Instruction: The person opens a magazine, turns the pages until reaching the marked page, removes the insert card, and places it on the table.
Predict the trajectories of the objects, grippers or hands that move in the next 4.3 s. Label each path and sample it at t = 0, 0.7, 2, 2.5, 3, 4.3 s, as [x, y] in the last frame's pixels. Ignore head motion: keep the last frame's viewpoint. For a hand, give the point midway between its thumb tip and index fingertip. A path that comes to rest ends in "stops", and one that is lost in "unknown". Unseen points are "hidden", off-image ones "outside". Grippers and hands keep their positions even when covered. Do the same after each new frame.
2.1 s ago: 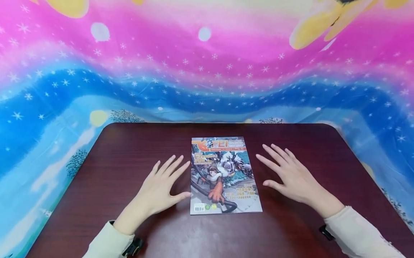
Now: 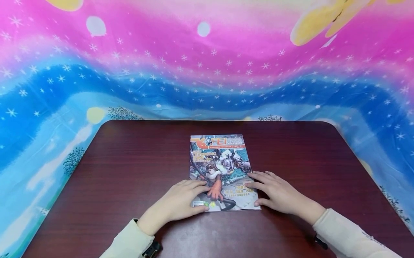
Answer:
illustrated magazine: [221, 171] [221, 171] [220, 168] [220, 168] [221, 170] [192, 169]
left hand: [211, 199] [211, 199] [229, 177] [233, 174] [210, 166] [130, 180]
right hand: [252, 195] [251, 196] [236, 171] [234, 171] [245, 167] [253, 199]

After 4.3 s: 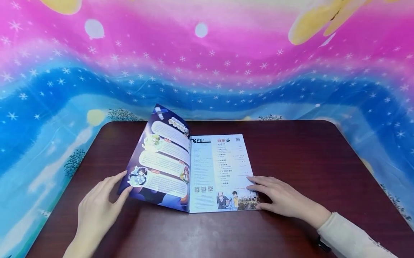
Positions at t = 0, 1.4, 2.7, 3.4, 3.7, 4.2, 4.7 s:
left hand: [130, 182] [132, 207] [152, 201] [166, 195] [196, 190] [233, 184] [230, 180]
right hand: [254, 198] [253, 199] [253, 190] [244, 181] [238, 180] [234, 179] [238, 174]

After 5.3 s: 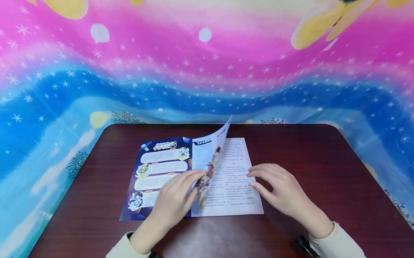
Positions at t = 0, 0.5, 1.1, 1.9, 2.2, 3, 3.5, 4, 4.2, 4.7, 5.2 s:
left hand: [203, 180] [164, 177] [135, 185] [135, 203] [138, 205] [143, 205] [143, 203] [164, 196] [175, 191] [205, 188] [222, 185]
right hand: [252, 181] [253, 196] [255, 198] [255, 200] [255, 199] [254, 197] [252, 194] [246, 182] [243, 179] [231, 176] [224, 174]

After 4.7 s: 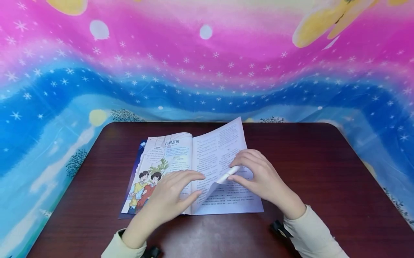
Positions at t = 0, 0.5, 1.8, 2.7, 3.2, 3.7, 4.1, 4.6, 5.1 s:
left hand: [206, 186] [223, 184] [175, 171] [138, 185] [134, 195] [136, 204] [138, 206] [142, 205] [143, 206]
right hand: [231, 174] [225, 173] [244, 176] [251, 192] [254, 196] stops

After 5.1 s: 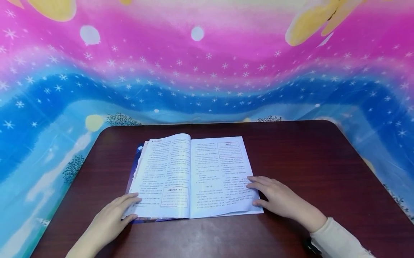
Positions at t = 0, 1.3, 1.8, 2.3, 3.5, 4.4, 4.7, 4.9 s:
left hand: [141, 210] [153, 198] [187, 188] [211, 185] [182, 177] [144, 188] [138, 190] [135, 192]
right hand: [252, 196] [238, 179] [228, 178] [215, 176] [222, 171] [241, 187] [244, 190] [247, 193]

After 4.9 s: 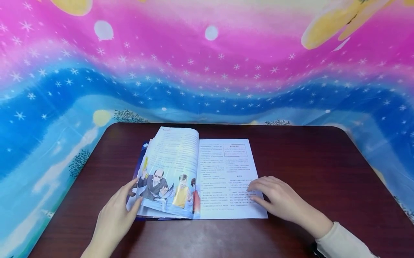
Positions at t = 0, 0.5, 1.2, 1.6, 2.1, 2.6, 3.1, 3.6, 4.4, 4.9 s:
left hand: [140, 189] [141, 194] [141, 203] [146, 201] [147, 201] [147, 201] [147, 200] [166, 195] [231, 197] [239, 189]
right hand: [253, 197] [258, 204] [259, 205] [259, 204] [258, 204] [256, 198] [254, 189] [251, 184] [246, 182] [243, 182]

